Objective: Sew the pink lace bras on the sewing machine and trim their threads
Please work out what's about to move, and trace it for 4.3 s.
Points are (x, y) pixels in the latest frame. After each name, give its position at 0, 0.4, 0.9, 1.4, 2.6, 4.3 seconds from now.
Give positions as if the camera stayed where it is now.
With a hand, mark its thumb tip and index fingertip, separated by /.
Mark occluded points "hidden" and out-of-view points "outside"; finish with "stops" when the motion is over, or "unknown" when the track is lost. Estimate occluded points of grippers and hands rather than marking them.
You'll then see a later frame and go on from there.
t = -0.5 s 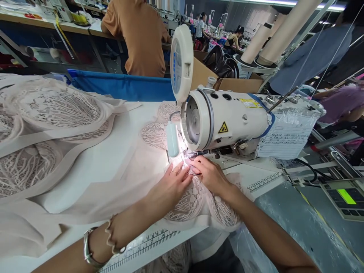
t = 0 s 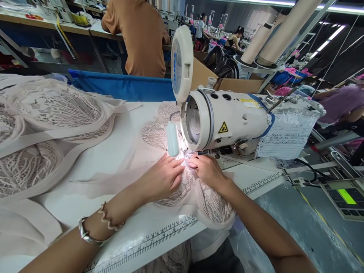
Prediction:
black thread snips: hidden (207, 195) (199, 176) (199, 173) (208, 181) (161, 193)
pink lace bra: (192, 190) (192, 193) (192, 188) (190, 183) (194, 180) (189, 168)
pink lace bra: (156, 131) (156, 131) (156, 131) (156, 131) (156, 131) (87, 116)
left hand: (181, 175)/(185, 173) (189, 187)/(190, 178) (188, 180)/(188, 178) (185, 177)/(183, 173) (188, 179)/(187, 170) (5, 79)/(83, 88)
right hand: (195, 164)/(190, 165) (200, 185)/(206, 194) (203, 174)/(189, 161) (204, 171)/(189, 161) (208, 169)/(194, 170) (160, 177)/(162, 204)

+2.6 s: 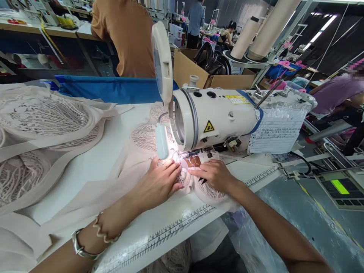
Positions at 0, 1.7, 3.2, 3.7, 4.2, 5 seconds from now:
black thread snips: (203, 180) (152, 197) (201, 250) (214, 254) outside outside
pink lace bra: (189, 180) (184, 169) stops
pink lace bra: (146, 133) (69, 123) outside (196, 268) outside outside
left hand: (182, 180)/(182, 171) outside/(59, 94) unknown
right hand: (202, 168)/(189, 170) (151, 180)/(154, 208) (190, 252)/(187, 261) (207, 251)/(202, 253) outside outside

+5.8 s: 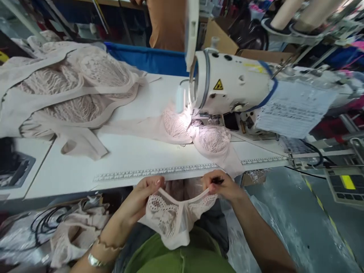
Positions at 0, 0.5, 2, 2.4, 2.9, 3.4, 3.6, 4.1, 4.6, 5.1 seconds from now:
black thread snips: (217, 181) (215, 177) (215, 177) (216, 177) (217, 177) (217, 180) (218, 179) (218, 179) (206, 199) (220, 212)
pink lace bra: (180, 217) (180, 221) (183, 221) (183, 222) (185, 221) (185, 219) (186, 222) (185, 222) (175, 223) (198, 210)
left hand: (163, 181)/(149, 195) (163, 181)/(151, 195) (164, 181)/(152, 196) (164, 182)/(153, 196) (165, 180)/(153, 193) (165, 181)/(155, 195) (166, 181)/(156, 194) (166, 181)/(157, 193) (178, 177)/(167, 190) (198, 215)/(204, 205)
right hand: (209, 190)/(211, 194) (208, 184)/(212, 188) (208, 182)/(215, 189) (208, 183)/(215, 189) (209, 184)/(217, 190) (211, 185)/(217, 191) (212, 185)/(217, 191) (212, 185)/(217, 191) (201, 216)/(196, 207) (197, 212)/(200, 218)

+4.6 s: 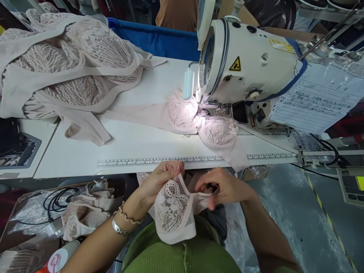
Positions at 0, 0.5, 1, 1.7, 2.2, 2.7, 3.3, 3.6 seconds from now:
black thread snips: (210, 190) (225, 204) (231, 200) (233, 185) (252, 186) (222, 189) (226, 187) (232, 178)
pink lace bra: (179, 210) (202, 200) (194, 201) (189, 187) (200, 197) (199, 191) (200, 191) (202, 190)
left hand: (183, 165)/(171, 178) (202, 205)/(209, 196) (183, 190)/(177, 189) (166, 175)/(161, 177) (176, 189)/(172, 184) (197, 185)/(190, 196) (205, 186)/(199, 187) (206, 182)/(204, 189)
right hand: (206, 206)/(199, 196) (202, 201)/(203, 207) (213, 203)/(217, 209) (218, 177)/(225, 183) (228, 190)/(234, 194) (204, 192)/(211, 185) (208, 185)/(215, 183) (217, 172)/(214, 181)

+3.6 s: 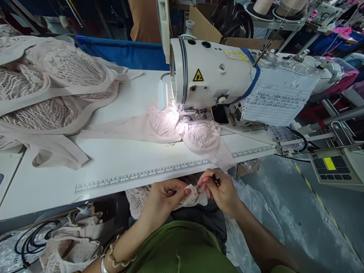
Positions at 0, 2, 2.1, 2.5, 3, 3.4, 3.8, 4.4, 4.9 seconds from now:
black thread snips: (216, 180) (194, 185) (196, 183) (202, 139) (199, 126) (194, 133) (191, 133) (193, 127) (190, 134)
pink lace bra: (189, 197) (161, 198) (163, 196) (155, 196) stops
left hand: (192, 189)/(192, 196) (145, 194)/(148, 193) unknown
right hand: (201, 177)/(201, 186) (194, 185)/(195, 185) (197, 183)/(197, 183) (199, 137)/(194, 130) (198, 124)/(193, 120) (198, 129)/(185, 127) (195, 130)/(183, 126) (193, 128)/(190, 129) (194, 130)/(183, 129)

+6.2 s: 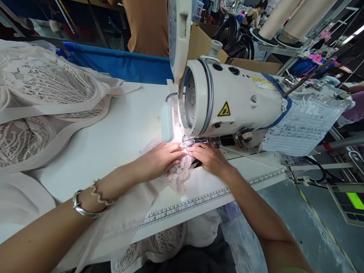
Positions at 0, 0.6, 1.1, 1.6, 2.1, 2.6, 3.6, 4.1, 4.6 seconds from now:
black thread snips: (196, 162) (196, 164) (194, 164) (195, 166) (197, 166) (198, 164) (205, 185) (204, 193) hidden
pink lace bra: (173, 161) (172, 157) (170, 152) (165, 146) (161, 145) (157, 141) (143, 120) stops
pink lace bra: (40, 82) (40, 82) (40, 82) (40, 82) (40, 82) (40, 82) outside outside hidden
left hand: (182, 159)/(186, 159) (174, 155)/(180, 158) (176, 155)/(182, 157) (177, 156)/(178, 161) (180, 157)/(180, 155) (175, 155)/(185, 154) (44, 114)/(3, 87) unknown
right hand: (197, 151)/(187, 154) (198, 153)/(187, 156) (198, 154)/(185, 156) (199, 154)/(188, 159) (194, 156)/(187, 159) (198, 154)/(188, 158) (213, 179)/(192, 177) (208, 187)/(189, 183) outside

